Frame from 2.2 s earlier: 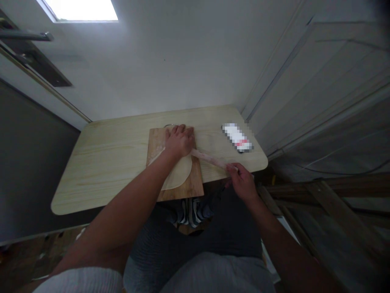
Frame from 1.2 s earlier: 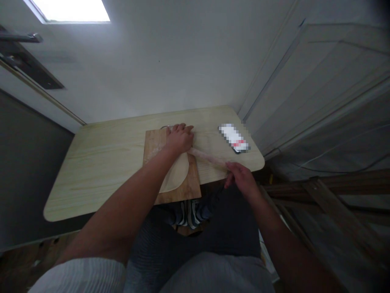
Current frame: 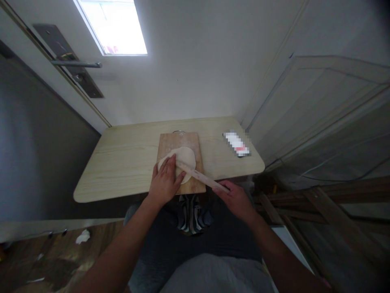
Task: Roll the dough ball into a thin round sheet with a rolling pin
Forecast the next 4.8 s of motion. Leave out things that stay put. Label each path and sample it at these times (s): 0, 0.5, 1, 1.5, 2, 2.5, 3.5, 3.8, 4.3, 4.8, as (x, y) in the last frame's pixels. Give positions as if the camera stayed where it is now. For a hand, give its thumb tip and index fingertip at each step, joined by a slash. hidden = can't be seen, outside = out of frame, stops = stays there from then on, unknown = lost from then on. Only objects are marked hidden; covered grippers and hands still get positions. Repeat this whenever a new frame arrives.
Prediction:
wooden rolling pin: (196, 174) (206, 161) (204, 161) (199, 168) (193, 171) (194, 172) (194, 169) (194, 169) (195, 169) (199, 163)
left hand: (183, 173)/(176, 156) (182, 173)/(180, 160) (175, 180)/(176, 169) (174, 188)/(174, 176) (171, 174)/(169, 163) (181, 181)/(176, 163) (186, 178)/(178, 160) (185, 177)/(179, 159) (187, 177)/(179, 159) (193, 166)/(183, 150)
right hand: (215, 188)/(216, 189) (218, 170)/(218, 175) (218, 170)/(218, 176) (214, 176)/(214, 179) (209, 179)/(209, 180) (210, 179)/(212, 176) (213, 176)/(214, 175) (214, 175)/(215, 173) (215, 176)/(216, 174) (221, 171)/(221, 168)

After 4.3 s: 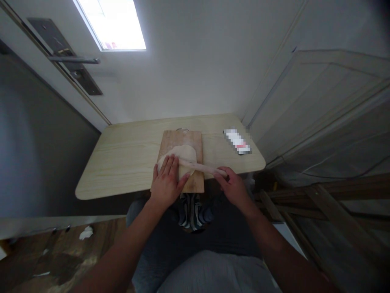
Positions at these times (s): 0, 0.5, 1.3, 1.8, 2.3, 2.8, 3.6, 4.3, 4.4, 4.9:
wooden rolling pin: (195, 166) (200, 161) (199, 167) (197, 164) (197, 162) (196, 167) (198, 160) (198, 164) (198, 163) (199, 159)
left hand: (187, 175)/(179, 157) (194, 164)/(183, 148) (182, 147)/(182, 144) (190, 138)/(185, 134) (192, 135)/(186, 135) (190, 144)/(186, 141) (191, 135)/(186, 135) (188, 138)/(183, 140) (188, 138)/(183, 140) (191, 132)/(186, 133)
right hand: (216, 173)/(216, 171) (221, 168)/(221, 165) (216, 174)/(217, 173) (219, 168)/(217, 170) (220, 165)/(218, 170) (215, 174)/(216, 174) (219, 162)/(221, 164) (218, 169)/(217, 168) (217, 168)/(217, 168) (220, 158)/(219, 163)

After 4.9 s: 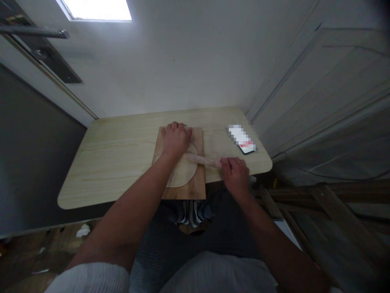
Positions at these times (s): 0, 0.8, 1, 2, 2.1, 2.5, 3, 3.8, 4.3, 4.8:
wooden rolling pin: (200, 160) (200, 160) (199, 162) (201, 153) (201, 154) (199, 157) (200, 154) (202, 149) (196, 153) (198, 150)
left hand: (191, 129)/(185, 130) (190, 136)/(186, 132) (188, 139)/(185, 133) (195, 130)/(193, 125) (195, 130)/(193, 126) (191, 138)/(188, 132) (193, 134)/(190, 130) (196, 125)/(192, 122) (185, 130)/(183, 127) (187, 132)/(186, 126)
right hand: (223, 160)/(222, 164) (223, 160)/(222, 165) (223, 163)/(223, 164) (222, 152)/(222, 158) (222, 153)/(222, 160) (220, 164)/(222, 162) (219, 160)/(222, 158) (221, 149)/(221, 156) (218, 160)/(219, 158) (219, 156)/(222, 154)

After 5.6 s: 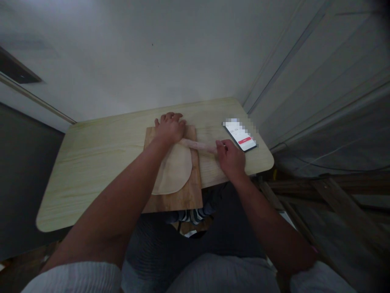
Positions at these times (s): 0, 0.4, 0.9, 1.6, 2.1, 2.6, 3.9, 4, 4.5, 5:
wooden rolling pin: (195, 145) (195, 148) (187, 165) (180, 184) (182, 175) (180, 162) (178, 188) (177, 183) (189, 174) (188, 163)
left hand: (183, 121)/(182, 116) (182, 126)/(183, 120) (169, 150)/(170, 136) (161, 154)/(162, 147) (168, 156)/(164, 144) (165, 136)/(161, 129) (166, 154)/(167, 145) (163, 150)/(164, 142) (175, 155)/(171, 146) (176, 143)/(171, 134)
right hand: (218, 141)/(219, 147) (217, 147)/(218, 157) (207, 178)/(210, 174) (203, 192)/(202, 181) (202, 176)/(205, 165) (198, 150)/(203, 148) (189, 205)/(193, 202) (192, 200)/(194, 198) (210, 180)/(210, 172) (208, 164)/(212, 156)

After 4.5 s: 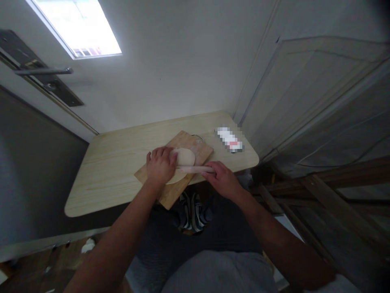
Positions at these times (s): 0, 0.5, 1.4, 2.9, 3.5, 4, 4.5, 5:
wooden rolling pin: (186, 169) (186, 162) (186, 160) (185, 159) (178, 155) (177, 156) (178, 151) (178, 155)
left hand: (175, 154)/(173, 149) (177, 145)/(173, 139) (175, 141)/(172, 140) (176, 150)/(173, 148) (166, 149)/(165, 147) (168, 151)/(167, 145) (168, 144)/(167, 138) (170, 150)/(168, 146)
right hand: (203, 174)/(204, 168) (202, 161)/(206, 156) (202, 157)/(206, 148) (199, 154)/(204, 146) (188, 147)/(191, 143) (186, 147)/(188, 139) (185, 140)/(186, 131) (186, 146)/(188, 141)

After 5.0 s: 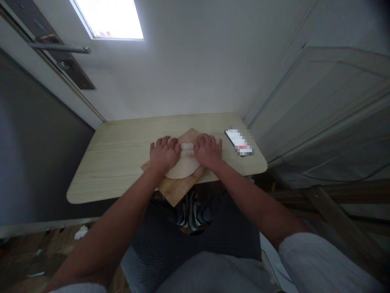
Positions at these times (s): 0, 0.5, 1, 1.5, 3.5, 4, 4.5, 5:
wooden rolling pin: (186, 151) (187, 154) (186, 147) (185, 144) (186, 147) (190, 156) (190, 155) (187, 143)
left hand: (180, 146)/(177, 141) (181, 150)/(177, 141) (181, 136)/(177, 130) unknown
right hand: (196, 144)/(198, 138) (196, 148)/(199, 140) (195, 137)/(196, 128) (194, 129)/(197, 124) (195, 137)/(198, 130) (197, 157)/(203, 145) (196, 152)/(202, 141) (192, 132)/(199, 126)

